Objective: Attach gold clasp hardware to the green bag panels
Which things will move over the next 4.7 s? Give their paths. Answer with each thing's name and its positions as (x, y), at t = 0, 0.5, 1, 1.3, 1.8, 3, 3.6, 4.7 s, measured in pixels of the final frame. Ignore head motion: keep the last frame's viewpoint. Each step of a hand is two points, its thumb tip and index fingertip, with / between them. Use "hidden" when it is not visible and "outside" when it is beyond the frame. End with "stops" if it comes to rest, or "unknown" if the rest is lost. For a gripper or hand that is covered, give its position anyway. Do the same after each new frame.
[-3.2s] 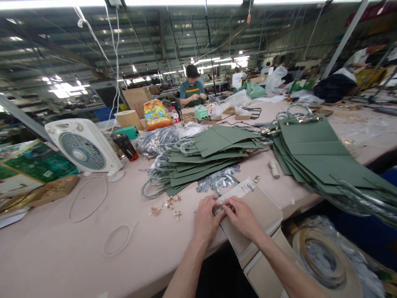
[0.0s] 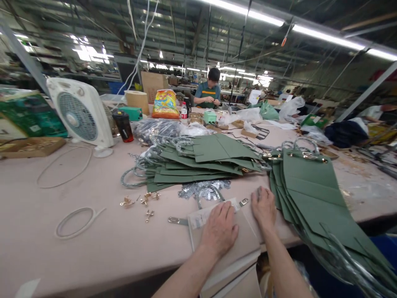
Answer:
bag panel with beige backing and green straps: (226, 244) (224, 251) (220, 250) (220, 244) (217, 246) (215, 253) (218, 260) (226, 255)
small silver backing plate: hidden hidden hidden hidden hidden (188, 194) (196, 182) (217, 216)
left hand: (235, 228)/(234, 209) (195, 218)/(198, 208) (195, 226)/(196, 217) (194, 226)/(195, 216) (194, 227)/(195, 216) (194, 229)/(195, 218) (196, 228)/(197, 217) (223, 228)/(214, 208)
right hand: (253, 195)/(259, 189) (258, 197)/(265, 189) (224, 185)/(222, 180) (224, 184)/(222, 182) (205, 183)/(201, 183) (189, 193)/(190, 193) (197, 184)/(195, 185) (218, 216)/(216, 219)

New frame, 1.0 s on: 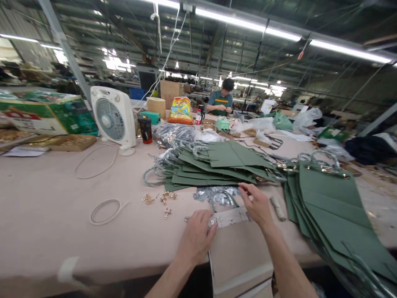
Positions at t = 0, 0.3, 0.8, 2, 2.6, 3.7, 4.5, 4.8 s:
bag panel with beige backing and green straps: (239, 251) (239, 245) (235, 246) (233, 253) (237, 260) (243, 258) (243, 255) (248, 256)
small silver backing plate: hidden hidden hidden (205, 194) (214, 184) (234, 218) stops
left hand: (214, 225)/(215, 216) (213, 225)/(214, 216) (213, 225)/(214, 215) (213, 228)/(214, 218) (215, 227)/(215, 217) (240, 231)/(232, 211) (237, 228)/(231, 208) (239, 229)/(244, 213)
right hand: (243, 190)/(241, 185) (241, 189)/(238, 187) (222, 186)/(218, 186) (206, 194)/(207, 194) (216, 186)/(213, 187) (236, 219)/(234, 221) (266, 194)/(271, 189) (271, 201)/(273, 196)

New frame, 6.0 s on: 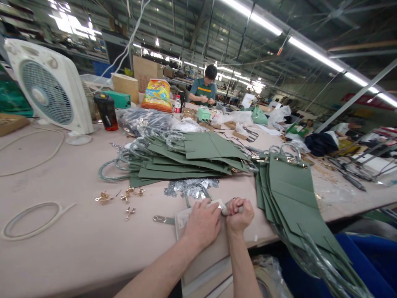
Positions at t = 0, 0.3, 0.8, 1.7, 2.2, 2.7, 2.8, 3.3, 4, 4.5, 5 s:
bag panel with beige backing and green straps: (207, 251) (207, 250) (208, 248) (209, 250) (212, 252) (212, 259) (209, 257) (207, 259) (206, 255) (205, 252) (204, 256)
grey cylindrical hand tool: (233, 210) (223, 205) (229, 196) (222, 205) (239, 217) (237, 220) (235, 221) (231, 220) (217, 220) (213, 217) (207, 214)
left hand: (221, 221)/(222, 214) (221, 220)/(219, 205) (226, 225)/(219, 202) (226, 225)/(217, 205) (227, 226)/(218, 202) (209, 226)/(211, 207) (203, 227)/(205, 212) (204, 223)/(205, 219) (201, 223)/(204, 217) (201, 222)/(203, 218) (202, 221)/(201, 220)
right hand: (247, 200)/(239, 209) (229, 190)/(223, 200) (240, 181)/(234, 188) (230, 188)/(227, 200) (249, 202)/(242, 210) (246, 206)/(239, 211) (246, 206)/(238, 212) (243, 203)/(237, 209) (233, 205)/(225, 214) (229, 204)/(220, 212) (215, 199)/(208, 209)

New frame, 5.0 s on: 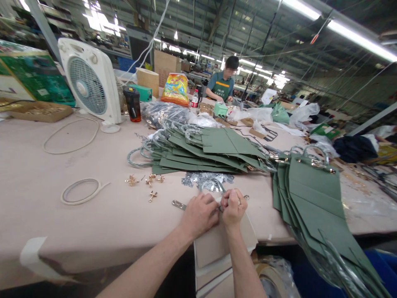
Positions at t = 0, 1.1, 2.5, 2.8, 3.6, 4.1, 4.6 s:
grey cylindrical hand tool: (226, 204) (224, 203) (227, 204) (240, 211) (216, 208) (218, 201) (233, 204)
left hand: (217, 211)/(217, 210) (219, 212)/(219, 203) (223, 213)/(219, 200) (224, 220)/(221, 198) (219, 215)/(217, 205) (222, 216)/(217, 206) (224, 220)/(219, 203)
right hand: (233, 192)/(225, 201) (232, 188)/(226, 199) (236, 188)/(232, 200) (251, 199)/(245, 209) (223, 191)/(220, 204) (220, 185)/(217, 197) (241, 191)/(235, 202)

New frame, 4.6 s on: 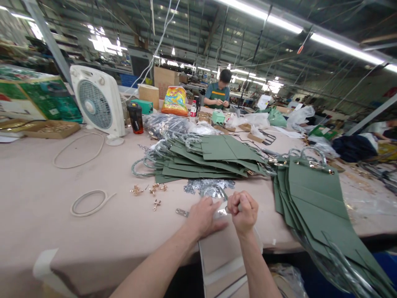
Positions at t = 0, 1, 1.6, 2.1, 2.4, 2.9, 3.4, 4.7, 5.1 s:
grey cylindrical hand tool: (233, 209) (231, 207) (237, 219) (240, 220) (239, 221) (238, 222) (213, 225) (200, 217) (200, 218)
left hand: (227, 225)/(221, 209) (227, 221)/(221, 207) (230, 228)/(223, 200) (205, 221)/(208, 204) (202, 221)/(207, 208) (201, 221)/(206, 214) (201, 220)/(207, 209) (206, 231)/(206, 217) (205, 233)/(207, 216)
right hand: (240, 195)/(235, 206) (233, 196)/(230, 208) (253, 208)/(245, 217) (258, 210)/(249, 217) (256, 211)/(247, 217) (253, 211)/(246, 217) (227, 212)/(219, 221) (211, 197)/(207, 208) (211, 201)/(208, 215)

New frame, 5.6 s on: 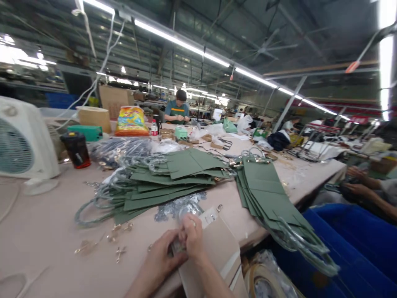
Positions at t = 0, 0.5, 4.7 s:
bag panel with beige backing and green straps: (210, 257) (209, 253) outside
grey cylindrical hand tool: (180, 244) (238, 205) (257, 220)
left hand: (184, 255)/(186, 239) (182, 255)/(185, 235) outside
right hand: (186, 218)/(185, 233) (236, 190)/(238, 191) outside

